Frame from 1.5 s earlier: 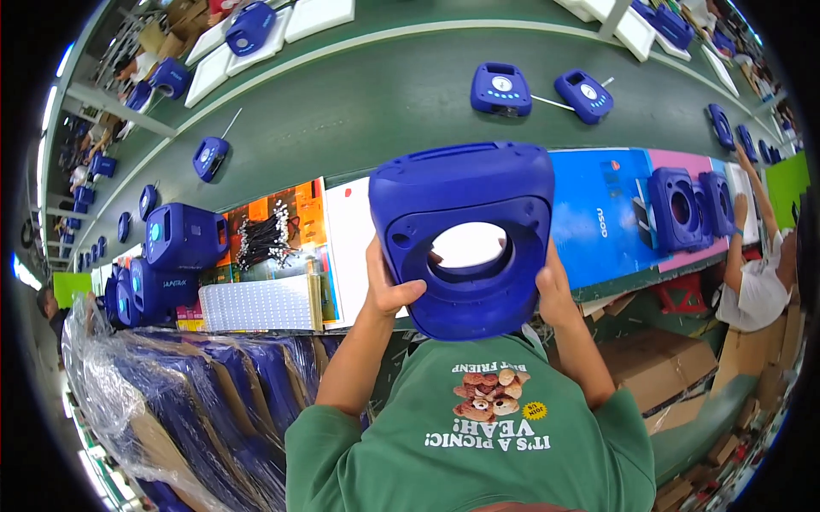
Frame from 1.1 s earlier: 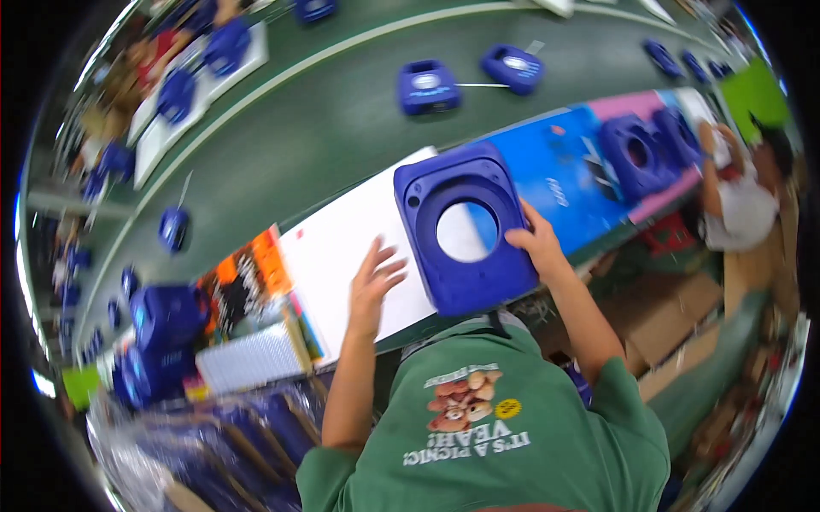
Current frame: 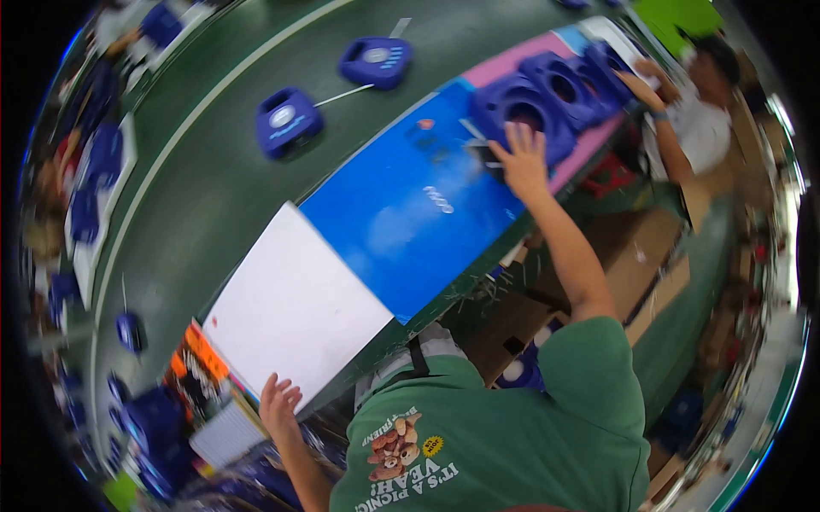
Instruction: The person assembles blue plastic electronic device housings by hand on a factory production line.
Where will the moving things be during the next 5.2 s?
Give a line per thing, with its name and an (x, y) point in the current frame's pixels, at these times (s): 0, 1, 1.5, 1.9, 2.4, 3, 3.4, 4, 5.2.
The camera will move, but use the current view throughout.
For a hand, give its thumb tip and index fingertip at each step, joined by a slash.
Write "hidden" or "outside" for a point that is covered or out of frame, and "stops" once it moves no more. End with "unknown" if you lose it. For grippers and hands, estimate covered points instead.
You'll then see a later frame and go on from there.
blue plastic speaker housing: hidden outside outside outside hidden (276, 350) (280, 360) (225, 397) (225, 397)
blue plastic speaker housing: hidden hidden outside hidden hidden (353, 263) (341, 280) (254, 380) (254, 380)
left hand: (277, 391)/(274, 373) outside outside outside unknown

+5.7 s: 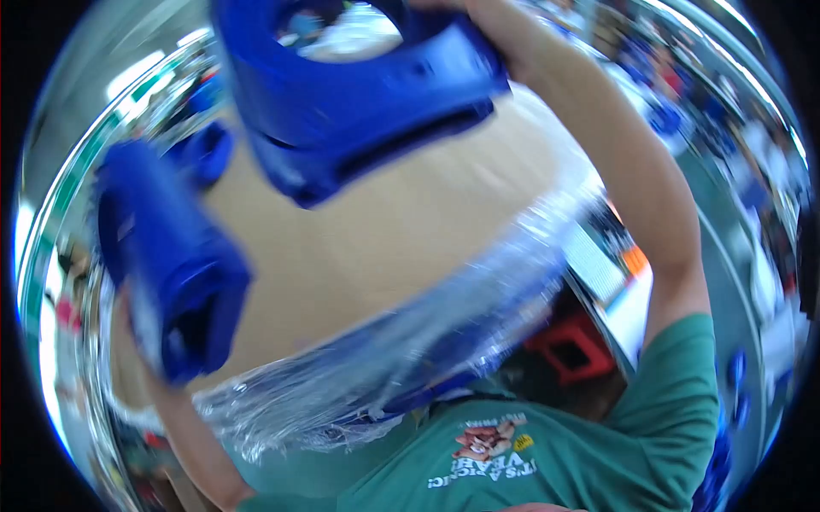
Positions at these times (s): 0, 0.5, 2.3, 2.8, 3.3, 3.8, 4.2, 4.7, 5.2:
blue plastic speaker housing: (169, 262) (605, 271) (723, 376) (717, 386) (722, 381) (720, 394) (719, 392) (710, 392) (722, 386)
blue plastic speaker housing: (359, 77) (747, 341) (731, 355) stops
left hand: (152, 269)/(176, 252) (577, 222)/(560, 163) (708, 380)/(724, 347) (702, 369)/(705, 367) (703, 363)/(705, 372) (708, 378)/(705, 392) (720, 357)/(710, 372) (723, 369)/(713, 352) (722, 399)/(729, 357)
right hand: (419, 3)/(411, 22) (757, 370)/(753, 359) (731, 364)/(751, 357) (726, 419)/(722, 410) (727, 404)/(731, 405) (745, 381)/(748, 380) (723, 424)/(716, 416) (700, 428)/(691, 406) (702, 422)/(694, 398)

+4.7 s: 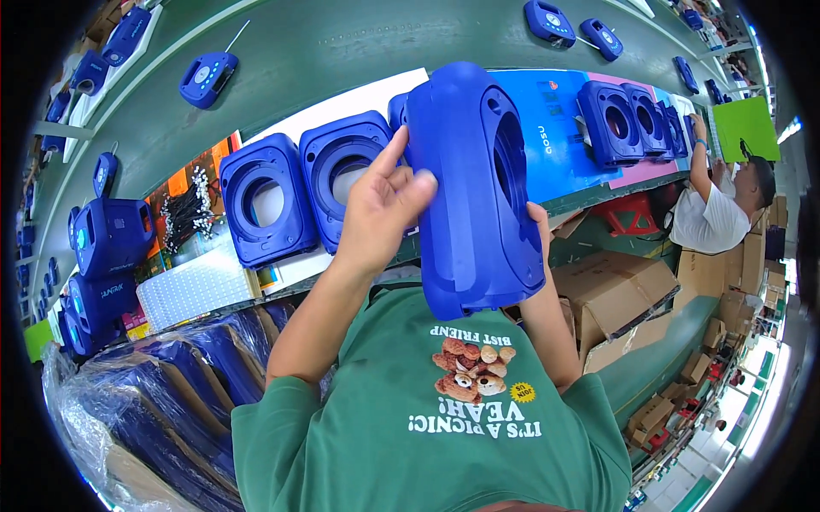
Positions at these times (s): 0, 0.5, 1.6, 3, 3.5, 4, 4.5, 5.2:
blue plastic speaker housing: (471, 192) (476, 178) (478, 195) (501, 204) (496, 215) (497, 193) (518, 192) (497, 177)
left hand: (433, 182)/(402, 138) (476, 279)/(423, 144) (499, 283)/(495, 196) (471, 229)/(438, 156) (452, 192)/(463, 189) (414, 102)/(474, 107) (475, 198)/(483, 141) (448, 219)/(419, 133)
right hand: (531, 199)/(481, 189) (524, 195)/(471, 178) (491, 196)/(460, 195) (557, 238)/(555, 170) (565, 268)/(533, 193) (506, 278)/(511, 224) (543, 272)/(515, 225) (555, 150)/(597, 93)

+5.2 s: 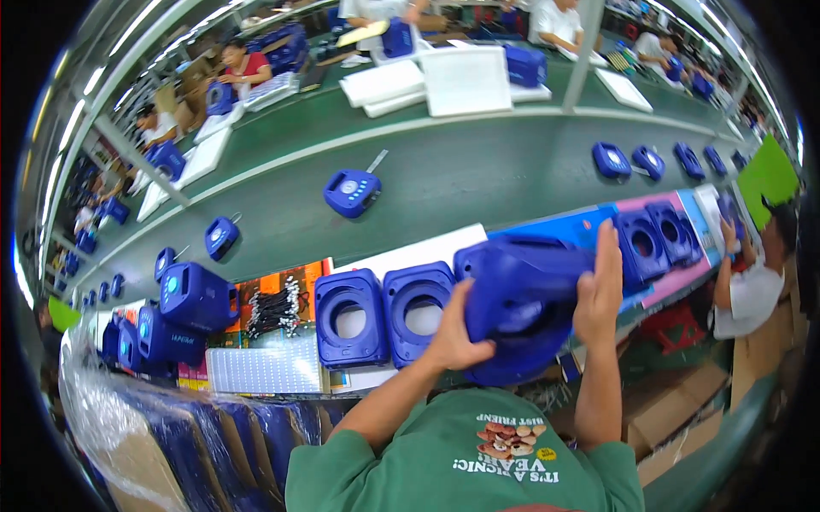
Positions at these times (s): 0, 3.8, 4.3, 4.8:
blue plastic speaker housing: (525, 307) (512, 312) (510, 315) (505, 317)
right hand: (560, 282)/(592, 231) (551, 281)/(558, 253) stops

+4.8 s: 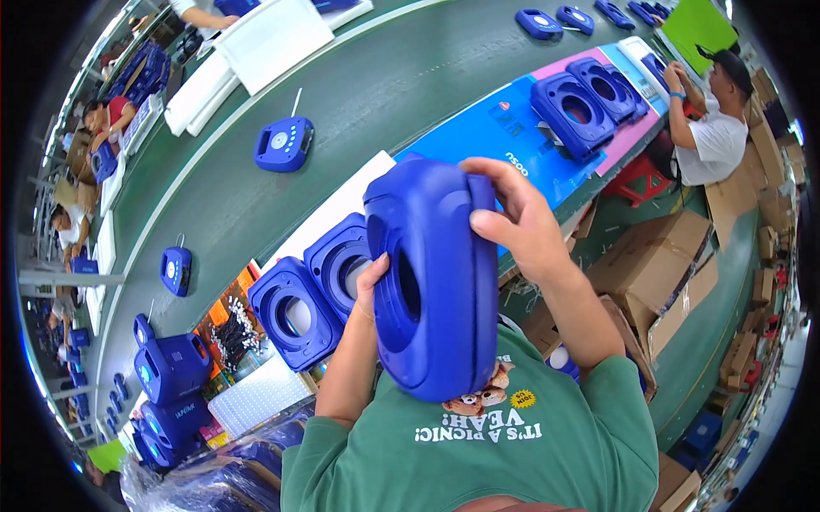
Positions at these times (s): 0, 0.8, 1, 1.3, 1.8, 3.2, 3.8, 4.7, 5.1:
blue plastic speaker housing: (432, 278) (423, 244) (431, 240) (446, 240) (444, 243) (545, 134) (581, 109) (574, 115) (574, 115)
blue plastic speaker housing: hidden (361, 203) (361, 203) (361, 203) hidden (422, 223) (415, 228) (461, 234) (469, 236)
right hand: (477, 219)/(474, 169) (487, 241)/(455, 232) (493, 233)/(455, 232) (488, 231)/(448, 234) (480, 222)/(444, 229) (517, 174)/(503, 153) (555, 137)/(545, 118) (512, 255)/(522, 181) (389, 271)/(407, 180)

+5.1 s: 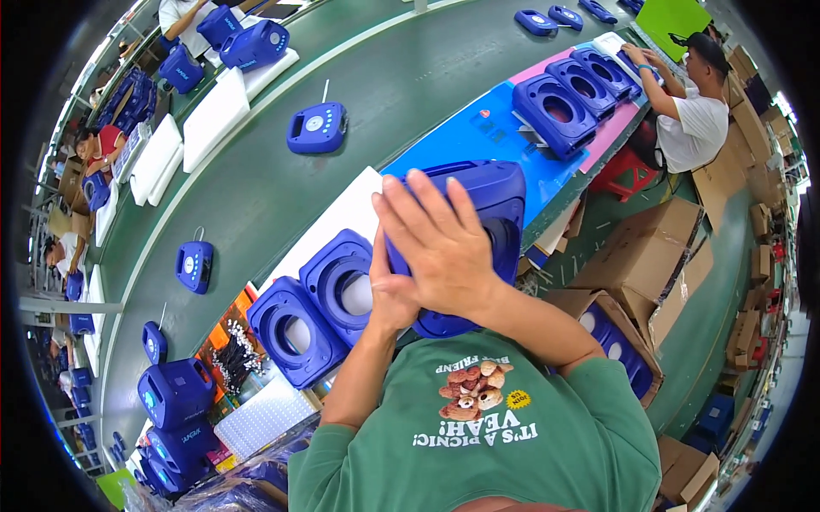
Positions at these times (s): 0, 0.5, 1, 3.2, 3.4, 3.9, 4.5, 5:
blue plastic speaker housing: (455, 243) (444, 258) (461, 259) (472, 216) (444, 242) (452, 278) (444, 281) (442, 276)
left hand: (440, 266)/(389, 206) (405, 293)/(393, 228) (426, 278)/(382, 213) (423, 349)/(403, 268) (423, 274)/(378, 214) (436, 275)/(415, 226) (425, 276)/(408, 228) (418, 277)/(429, 261)
right hand: (379, 284)/(389, 194) (530, 222)/(507, 184) (506, 220)/(464, 221) (521, 201)/(497, 188) (493, 225)/(500, 179) (461, 275)/(502, 167) (456, 172)/(450, 170) (469, 245)/(444, 244)

